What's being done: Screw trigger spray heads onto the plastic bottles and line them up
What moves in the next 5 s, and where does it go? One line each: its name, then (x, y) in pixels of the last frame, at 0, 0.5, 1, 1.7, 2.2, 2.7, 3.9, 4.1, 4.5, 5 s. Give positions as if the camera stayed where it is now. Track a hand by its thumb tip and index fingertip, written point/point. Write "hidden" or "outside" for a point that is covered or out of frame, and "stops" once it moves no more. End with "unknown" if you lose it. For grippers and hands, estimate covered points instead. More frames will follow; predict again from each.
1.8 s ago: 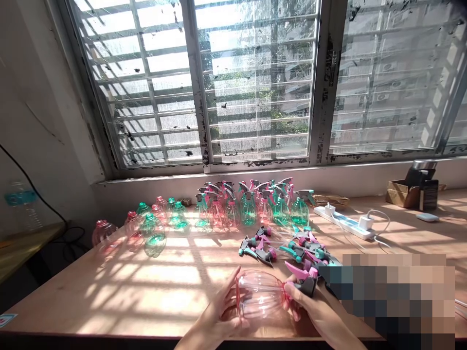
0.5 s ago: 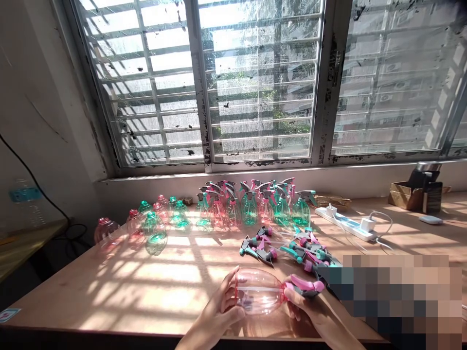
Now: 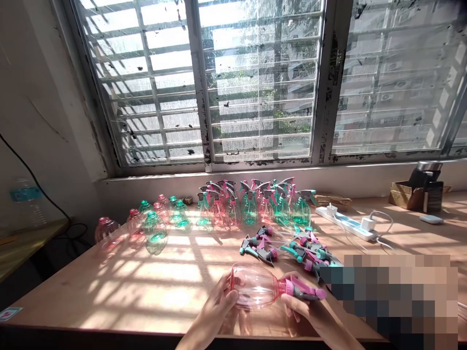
left hand: (233, 291)/(239, 266) (243, 318)/(233, 266) (243, 315)/(237, 266) (244, 320)/(238, 267) (246, 317)/(240, 268) (245, 311)/(241, 267) (245, 318)/(235, 265) (247, 319)/(234, 262) (246, 319)/(234, 263) (245, 314)/(239, 266)

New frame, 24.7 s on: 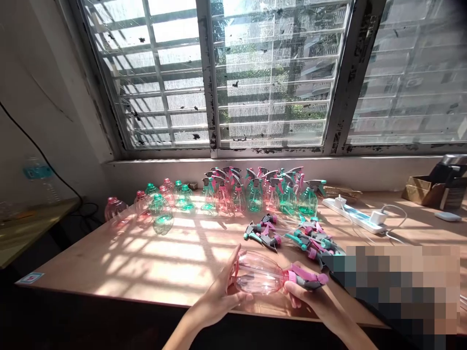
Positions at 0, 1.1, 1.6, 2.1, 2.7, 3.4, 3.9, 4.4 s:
pink and grey trigger spray head: (307, 278) (311, 275) (310, 273) (310, 270) (308, 265) (312, 270) stops
left hand: (250, 299)/(237, 246) (250, 297)/(238, 246) (249, 294)/(239, 247) stops
right hand: (284, 283)/(292, 297) (285, 277)/(290, 288) unknown

